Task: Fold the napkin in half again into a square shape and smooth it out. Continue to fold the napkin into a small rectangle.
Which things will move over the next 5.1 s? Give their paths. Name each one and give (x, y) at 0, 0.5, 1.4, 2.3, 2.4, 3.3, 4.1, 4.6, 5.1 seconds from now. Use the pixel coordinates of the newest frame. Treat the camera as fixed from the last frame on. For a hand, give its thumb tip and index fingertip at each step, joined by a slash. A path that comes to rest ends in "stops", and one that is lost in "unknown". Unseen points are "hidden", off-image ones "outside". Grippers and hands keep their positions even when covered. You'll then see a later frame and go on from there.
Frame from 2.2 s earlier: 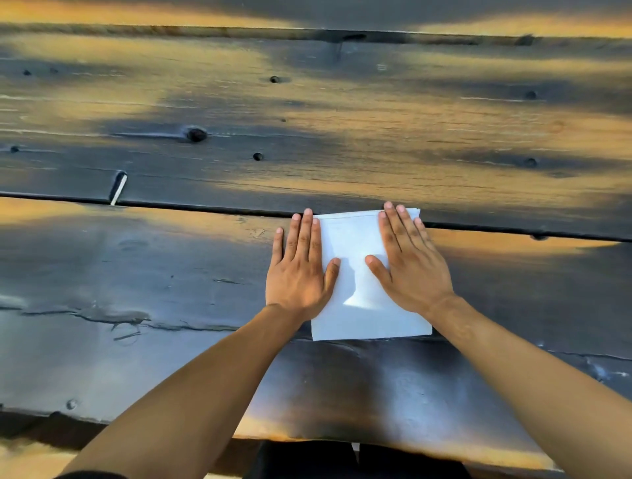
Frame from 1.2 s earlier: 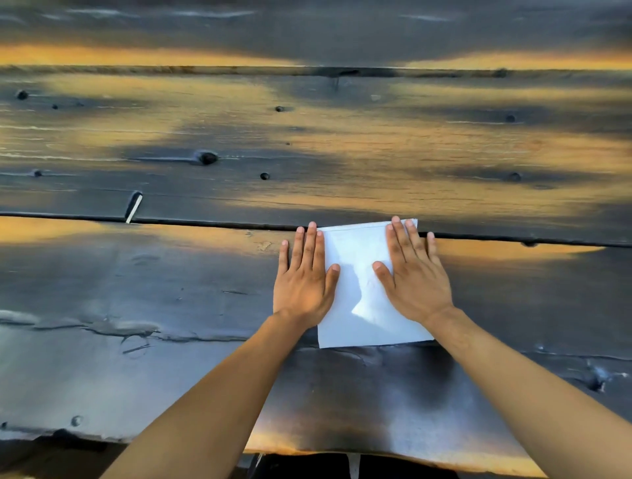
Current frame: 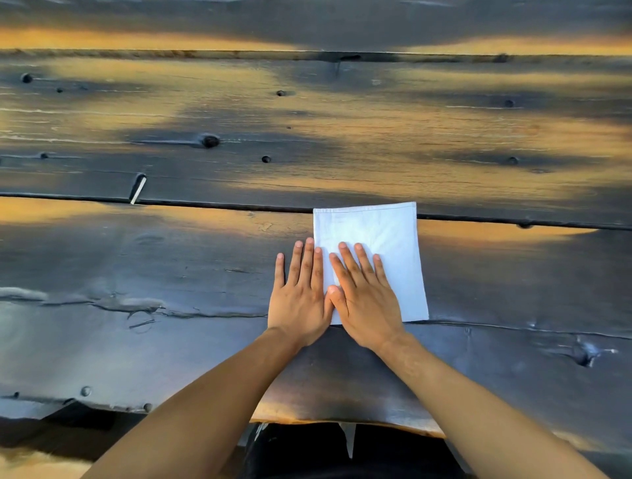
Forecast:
white cloth napkin: (368, 264) (368, 264) (368, 264) (368, 264) (368, 268) (366, 259) (367, 248) stops
left hand: (331, 284)/(312, 250) (334, 284)/(312, 248) (342, 261)/(317, 224) (319, 320)/(315, 307) (318, 318)/(315, 307) (307, 267)/(303, 276) (312, 219)/(309, 229) (314, 228)/(310, 234) (314, 225)/(306, 231)
right hand: (332, 286)/(336, 254) (378, 283)/(399, 247) (374, 251)/(390, 217) (416, 328)/(412, 308) (416, 327)/(412, 310) (404, 290)/(419, 278) (410, 231)/(417, 238) (409, 231)/(418, 232) (405, 229)/(420, 245)

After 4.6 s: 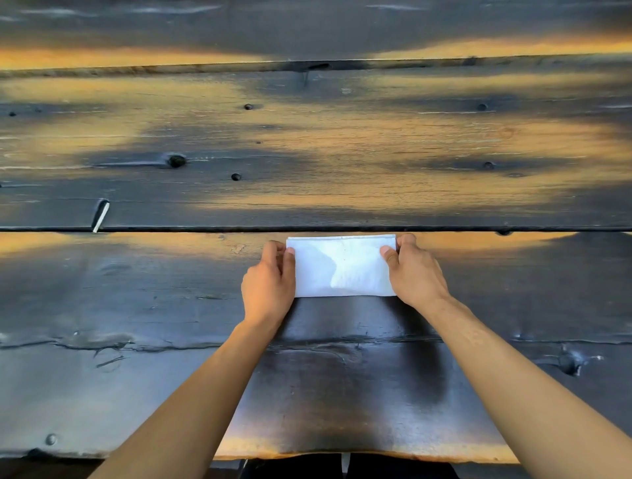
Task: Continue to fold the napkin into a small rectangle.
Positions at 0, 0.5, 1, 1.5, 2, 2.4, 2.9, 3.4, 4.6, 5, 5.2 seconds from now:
left hand: (288, 249)/(285, 255) (288, 245)/(281, 251) (331, 264)/(323, 242) (336, 275)/(316, 238) (334, 269)/(320, 233) (334, 274)/(313, 234) (314, 274)/(300, 236) (317, 272)/(299, 237) (312, 269)/(292, 234) (372, 306)/(376, 290) (370, 311)/(370, 304)
right hand: (387, 245)/(397, 245) (383, 244)/(399, 259) (383, 253)/(383, 229) (373, 265)/(382, 230) (371, 267)/(381, 232) (372, 267)/(380, 233) (312, 267)/(321, 232) (349, 273)/(365, 234) (369, 286)/(372, 253) (387, 289)/(386, 281) (383, 293)/(385, 292)

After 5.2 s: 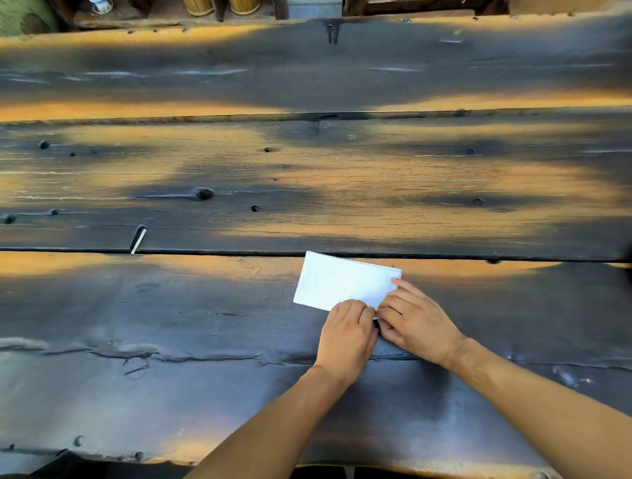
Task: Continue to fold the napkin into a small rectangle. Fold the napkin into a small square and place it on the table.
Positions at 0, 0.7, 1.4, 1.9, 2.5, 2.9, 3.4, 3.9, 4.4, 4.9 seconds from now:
white cloth napkin: (348, 285) (333, 301) (329, 305) (331, 296) stops
left hand: (371, 330)/(371, 323) (322, 337)/(325, 331) (304, 336)/(311, 326) (304, 283)/(298, 296) (304, 283)/(296, 297) (253, 286)/(233, 278) (231, 296)/(206, 275) stops
right hand: (383, 313)/(385, 312) (373, 332)/(364, 326) (364, 335)/(356, 321) (352, 283)/(358, 287) (347, 276)/(360, 293) (334, 276)/(344, 254) (317, 284)/(330, 250) (306, 279)/(316, 246) (294, 286)/(302, 252) (269, 294)/(278, 258)

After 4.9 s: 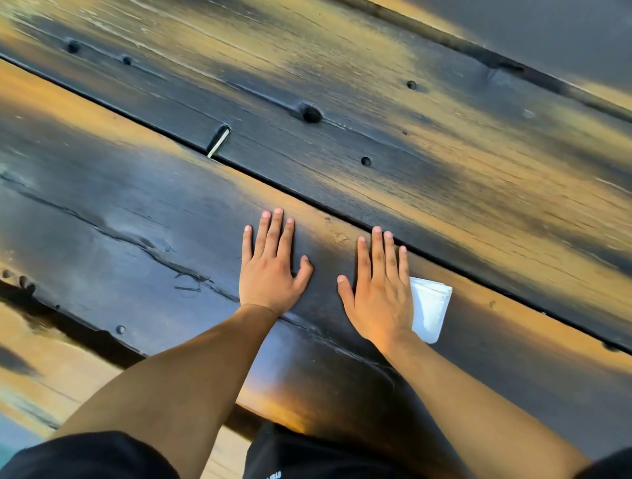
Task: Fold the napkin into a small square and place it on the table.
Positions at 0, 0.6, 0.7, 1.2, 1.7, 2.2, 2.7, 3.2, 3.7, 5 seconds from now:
white cloth napkin: (415, 307) (415, 307) (415, 307) (415, 307) (415, 307) (415, 307) (411, 308) (404, 313) (400, 361) outside
left hand: (302, 257)/(283, 218) (300, 256)/(283, 218) (301, 257)/(284, 218) (300, 257)/(283, 218) (301, 258)/(283, 219) (300, 258)/(283, 219) (300, 257)/(284, 225) (364, 307)/(359, 294) (370, 342)/(368, 349) outside
right hand: (346, 273)/(370, 237) (394, 286)/(418, 251) (396, 286)/(421, 252) (373, 281)/(399, 246) (361, 273)/(380, 237) (390, 279)/(392, 258) (435, 294)/(454, 287) (436, 324)/(426, 327) (422, 380)/(428, 388) outside

